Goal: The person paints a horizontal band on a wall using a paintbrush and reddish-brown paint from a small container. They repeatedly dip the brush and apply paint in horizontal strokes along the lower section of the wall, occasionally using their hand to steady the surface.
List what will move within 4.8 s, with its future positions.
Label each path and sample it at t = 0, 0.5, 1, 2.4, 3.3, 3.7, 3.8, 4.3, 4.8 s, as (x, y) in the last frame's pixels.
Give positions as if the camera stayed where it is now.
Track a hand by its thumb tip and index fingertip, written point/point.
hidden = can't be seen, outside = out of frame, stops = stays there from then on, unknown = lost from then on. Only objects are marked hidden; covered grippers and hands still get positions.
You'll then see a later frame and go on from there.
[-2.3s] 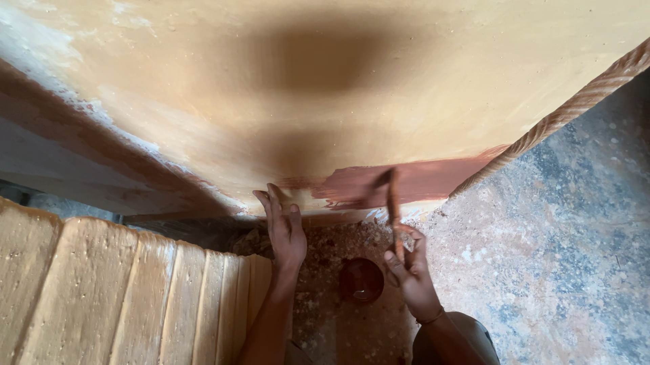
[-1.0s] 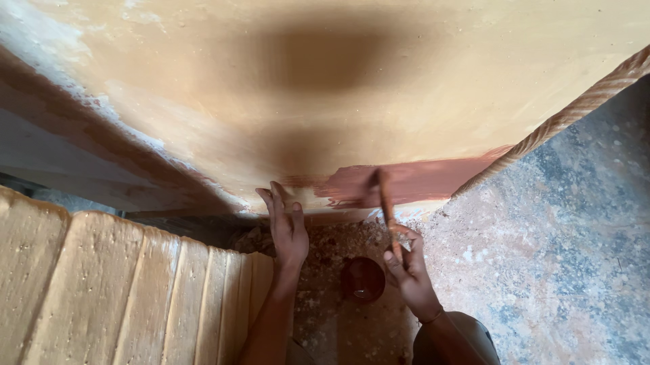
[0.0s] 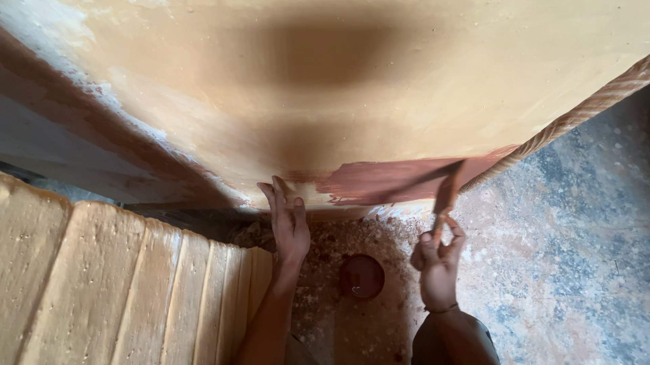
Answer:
wide wooden paintbrush: (445, 201) (378, 211) (466, 205) (467, 203) (438, 203) (429, 204) (407, 207) (444, 201) (402, 206)
right hand: (428, 236)/(445, 217) (384, 255)/(387, 230) (443, 237)/(461, 223) (444, 236)/(461, 221) (423, 242)/(437, 223) (418, 241)/(430, 220) (402, 247)/(410, 223) (423, 244)/(441, 223) (398, 247)/(405, 224)

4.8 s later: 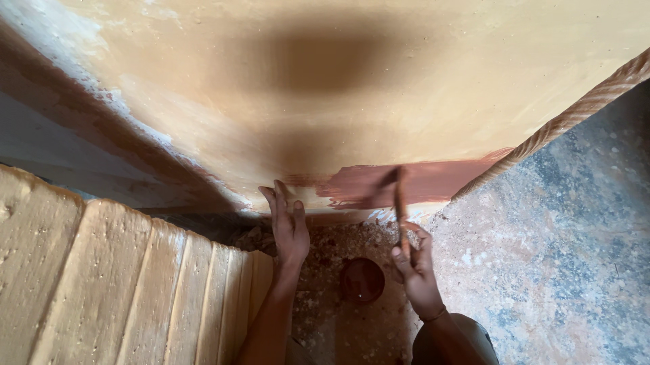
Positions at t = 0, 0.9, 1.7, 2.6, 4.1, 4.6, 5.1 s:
wide wooden paintbrush: (401, 209) (452, 203) (489, 211) (490, 209) (367, 217) (480, 208) (404, 209)
left hand: (297, 201)/(276, 180) (298, 201)/(277, 180) (296, 202)/(274, 182) (299, 201)/(282, 179) (313, 204)/(292, 181) stops
right hand: (397, 249)/(404, 227) (433, 236)/(448, 219) (457, 248)/(478, 232) (464, 241)/(484, 226) (378, 257)/(375, 237) (448, 239)/(471, 228) (396, 248)/(408, 228)

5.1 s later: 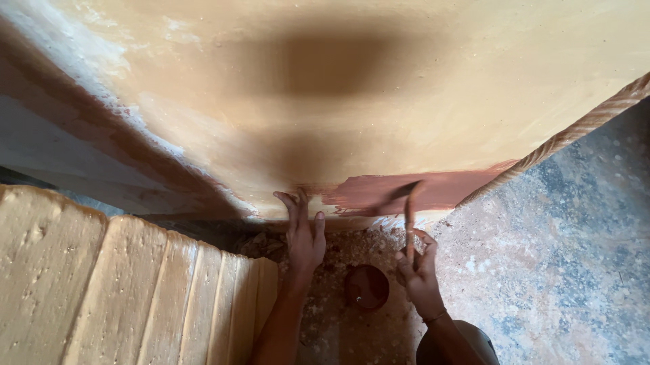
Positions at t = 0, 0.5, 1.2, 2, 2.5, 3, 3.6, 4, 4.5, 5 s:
wide wooden paintbrush: (409, 218) (371, 225) (409, 210) (408, 218) (431, 211) (435, 213) (441, 218) (432, 211) (409, 216) (386, 219)
right hand: (401, 256)/(412, 236) (381, 262)/(382, 246) (406, 262)/(416, 239) (405, 258)/(417, 236) (426, 250)/(438, 233) (433, 250)/(445, 230) (436, 252)/(447, 230) (433, 250)/(442, 228) (415, 257)/(421, 237) (402, 262)/(400, 237)

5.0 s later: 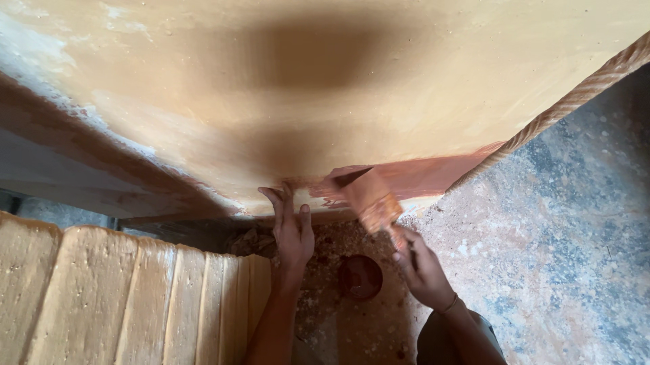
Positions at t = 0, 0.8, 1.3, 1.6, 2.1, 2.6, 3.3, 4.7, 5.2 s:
wide wooden paintbrush: (378, 210) (400, 202) (394, 210) (394, 209) (419, 197) (406, 207) (398, 215) (355, 206) (474, 201)
right hand: (396, 253)/(394, 227) (404, 248)/(412, 223) (401, 248)/(409, 234) (403, 247)/(407, 225) (415, 235)/(427, 223) (409, 243)/(419, 224) (404, 252)/(410, 234) (368, 242)/(366, 223) (452, 231)/(466, 217)

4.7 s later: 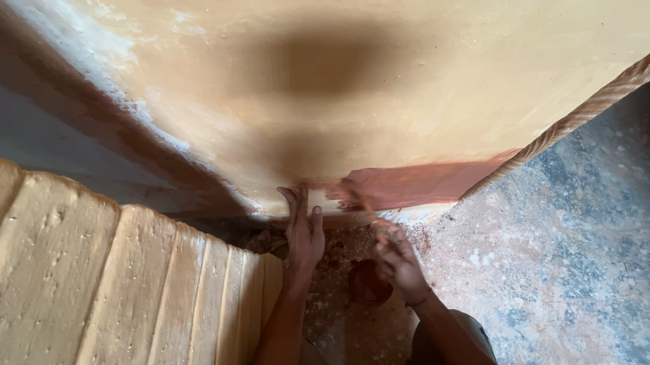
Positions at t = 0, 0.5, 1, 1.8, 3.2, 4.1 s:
wide wooden paintbrush: (368, 209) (486, 207) (380, 212) (317, 212) (354, 260) (358, 284)
left hand: (316, 206)/(302, 184) (317, 204)/(301, 182) (336, 217)/(334, 203) (332, 242)/(337, 237) (345, 292)/(341, 277) (353, 304)/(353, 286)
right hand: (380, 245)/(378, 225) (463, 236)/(477, 222) (391, 254)/(389, 232) (403, 217)/(411, 163) (428, 184)/(452, 136) (431, 187)/(442, 151)

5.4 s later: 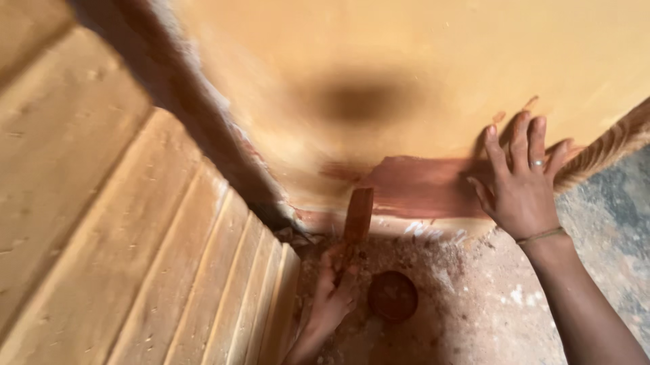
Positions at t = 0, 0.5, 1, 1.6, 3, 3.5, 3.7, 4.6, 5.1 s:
wide wooden paintbrush: (356, 223) (294, 211) (373, 226) (311, 219) (326, 223) (397, 218) (401, 219) (324, 197) (358, 190)
left hand: (354, 265)/(350, 241) (294, 242)/(300, 236) (369, 248)/(374, 243) (312, 243)/(317, 238) (335, 252)/(332, 249) (395, 246)/(395, 239) (394, 252)/(395, 242) (330, 226)/(333, 221) (350, 226)/(354, 214)

